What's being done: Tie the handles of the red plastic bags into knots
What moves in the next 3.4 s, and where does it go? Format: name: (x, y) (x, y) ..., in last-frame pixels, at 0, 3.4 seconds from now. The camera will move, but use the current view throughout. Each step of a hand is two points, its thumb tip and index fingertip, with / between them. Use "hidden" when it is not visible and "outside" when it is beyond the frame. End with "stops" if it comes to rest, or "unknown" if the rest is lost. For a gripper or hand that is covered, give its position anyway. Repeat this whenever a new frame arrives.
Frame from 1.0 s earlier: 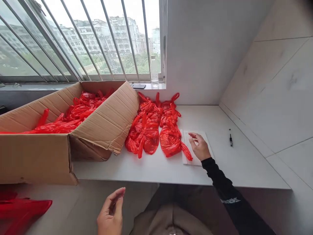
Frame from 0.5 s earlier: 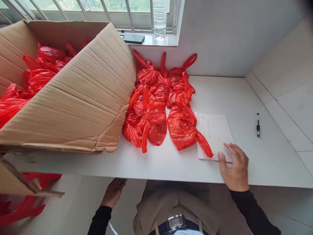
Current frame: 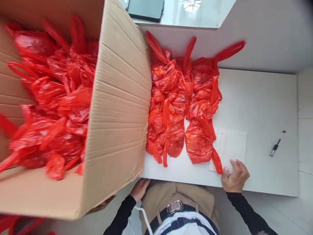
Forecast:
left hand: (150, 183)/(151, 180) outside
right hand: (225, 168)/(232, 161) outside

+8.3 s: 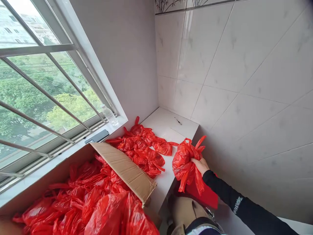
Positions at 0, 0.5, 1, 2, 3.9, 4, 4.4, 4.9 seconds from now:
bunch of knotted red plastic bags: hidden (186, 150) (161, 115) (156, 111) (159, 113) stops
bunch of knotted red plastic bags: hidden hidden (158, 133) (162, 123) (173, 120) stops
knotted red plastic bag: (162, 146) (162, 146) (162, 146) (162, 146) (162, 146) (162, 146) (165, 153) (164, 151)

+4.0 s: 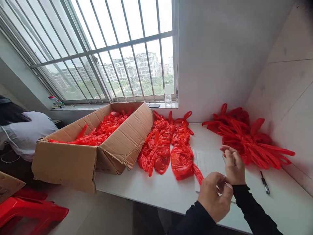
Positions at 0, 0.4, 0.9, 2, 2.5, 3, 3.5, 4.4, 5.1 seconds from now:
knotted red plastic bag: (182, 161) (181, 160) (182, 157) (174, 111) (176, 117) (176, 117) hidden hidden hidden
knotted red plastic bag: (162, 157) (162, 157) (162, 157) (162, 157) (160, 158) (169, 149) (170, 120) hidden hidden
knotted red plastic bag: (146, 157) (146, 157) (146, 157) (146, 157) (146, 157) (146, 157) (146, 157) (156, 157) (159, 127)
left hand: (226, 188)/(230, 185) (183, 169)/(181, 160) (182, 161)/(183, 154) (174, 108)/(173, 107) (164, 144)/(160, 143) (172, 134)/(172, 136) (176, 117)/(175, 114) (152, 157)/(153, 154) (157, 131)/(156, 128)
right hand: (226, 152)/(221, 148) (202, 159)/(200, 156) (202, 150)/(201, 151) stops

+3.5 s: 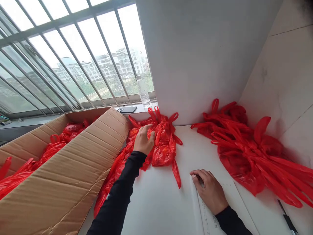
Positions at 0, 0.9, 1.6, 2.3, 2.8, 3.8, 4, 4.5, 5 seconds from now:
knotted red plastic bag: (111, 183) (126, 201) (132, 145) (134, 131) stops
knotted red plastic bag: (141, 157) (141, 157) (141, 157) (141, 157) (141, 157) (143, 157) (138, 157) (155, 126) (158, 127)
knotted red plastic bag: (163, 153) (163, 153) (163, 153) (163, 153) (163, 153) (163, 153) (163, 153) (163, 153) (157, 159)
left hand: (152, 132)/(151, 126) (114, 211)/(118, 202) (129, 154)/(128, 148) (130, 159)/(128, 149) (118, 172)/(122, 172) (137, 158)/(136, 161) (135, 148)/(133, 153) (158, 131)/(155, 127) (154, 172)/(152, 161)

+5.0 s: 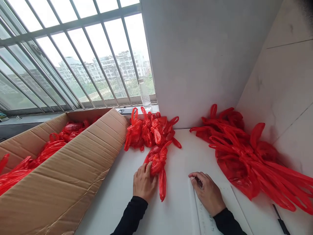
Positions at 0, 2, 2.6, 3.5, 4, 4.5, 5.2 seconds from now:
knotted red plastic bag: (156, 161) (130, 162) stops
knotted red plastic bag: hidden hidden (229, 157) (159, 170) (170, 173) (174, 179) (180, 176)
left hand: (152, 174)/(151, 163) (164, 167)/(171, 179) (164, 167)/(167, 170) (155, 167)/(161, 163) (161, 174)/(165, 167) (170, 177)/(171, 169) (161, 169)/(170, 168)
right hand: (193, 177)/(189, 179) (195, 177)/(195, 175) (225, 161)/(233, 151) (169, 180)/(167, 177) (182, 170)/(182, 174) (178, 176)/(179, 173) (190, 168)/(186, 167)

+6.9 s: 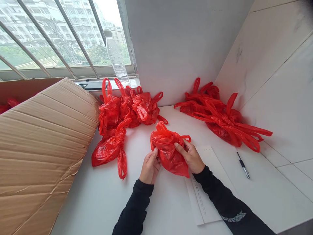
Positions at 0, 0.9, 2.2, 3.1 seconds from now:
knotted red plastic bag: (170, 151) (169, 156) (165, 151) (163, 150)
left hand: (159, 149)/(164, 151) (162, 152)/(161, 146) (162, 152)/(156, 140) (160, 151)/(156, 141)
right hand: (176, 144)/(173, 144) (176, 144)/(175, 149) (171, 150)/(168, 143) (171, 149)/(168, 143)

